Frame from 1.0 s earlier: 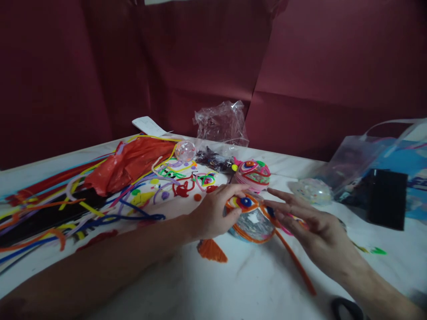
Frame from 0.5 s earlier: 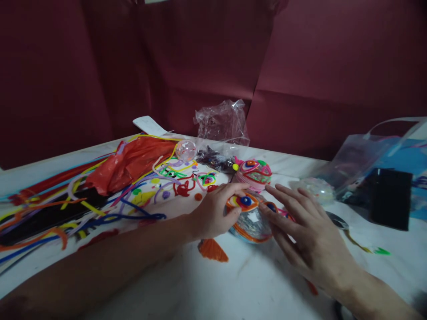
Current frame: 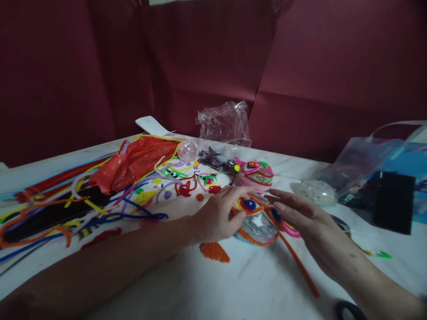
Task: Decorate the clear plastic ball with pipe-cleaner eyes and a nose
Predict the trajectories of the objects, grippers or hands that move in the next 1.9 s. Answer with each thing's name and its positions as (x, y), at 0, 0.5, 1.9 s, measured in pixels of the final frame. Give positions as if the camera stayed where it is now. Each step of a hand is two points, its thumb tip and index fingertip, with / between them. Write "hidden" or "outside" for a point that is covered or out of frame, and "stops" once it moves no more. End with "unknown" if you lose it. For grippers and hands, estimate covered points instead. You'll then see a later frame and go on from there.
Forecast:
left hand: (242, 212)/(258, 190) (248, 217)/(264, 193) (211, 201)/(216, 180)
right hand: (272, 202)/(267, 192) (260, 207)/(257, 195) (248, 208)/(250, 191)

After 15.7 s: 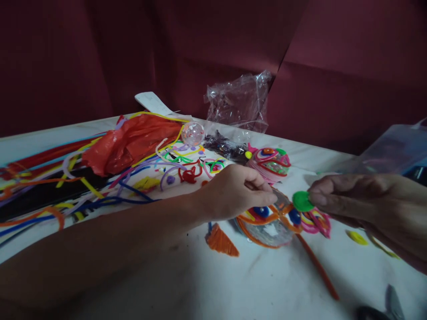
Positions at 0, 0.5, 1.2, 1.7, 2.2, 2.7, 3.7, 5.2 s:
clear plastic ball with orange pipe-cleaner trim and eyes: (268, 222) (268, 223) (269, 224) (271, 222) (271, 221) (269, 221) (266, 221) (262, 215)
green pipe-cleaner coil nose: (302, 201) (285, 216) (280, 220) (278, 218) (280, 215) (278, 216) (275, 216) (274, 208)
left hand: (277, 201)/(274, 200) (273, 202)/(274, 200) (285, 211)/(275, 206) (274, 209)/(273, 191) (277, 210)/(274, 185) (275, 211)/(275, 184) (276, 214)/(276, 181) (278, 208)/(281, 165)
right hand: (304, 197)/(308, 212) (285, 207)/(292, 222) (284, 211)/(289, 224) (280, 209)/(284, 221) (287, 205)/(285, 188) (276, 216)/(268, 190) (276, 214)/(271, 187) (279, 210)/(272, 182)

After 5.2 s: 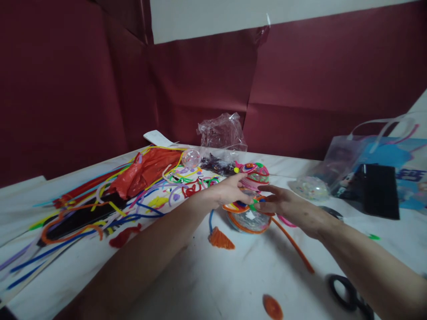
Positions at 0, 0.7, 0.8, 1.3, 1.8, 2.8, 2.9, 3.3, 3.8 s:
clear plastic ball with orange pipe-cleaner trim and eyes: (250, 214) (251, 215) (250, 215) (248, 214) (251, 213) (250, 212) (250, 212) (262, 214) (276, 215)
green pipe-cleaner coil nose: (255, 205) (255, 206) (255, 206) (260, 205) (257, 202) (252, 199) (252, 200) (276, 216) (306, 227)
left hand: (256, 204)/(257, 175) (256, 205)/(258, 176) (256, 205)/(257, 176) (255, 204)/(257, 179) (260, 192)/(257, 181) (238, 195)/(241, 195) (238, 195)/(242, 196) (252, 209)/(253, 192) (269, 220)/(253, 188)
right hand: (254, 204)/(252, 187) (254, 204)/(252, 190) (254, 204)/(252, 190) (254, 200)/(254, 188) (255, 197)/(256, 190) (273, 197)/(261, 198) (272, 199)/(263, 197) (278, 220)/(282, 193) (280, 226)/(297, 190)

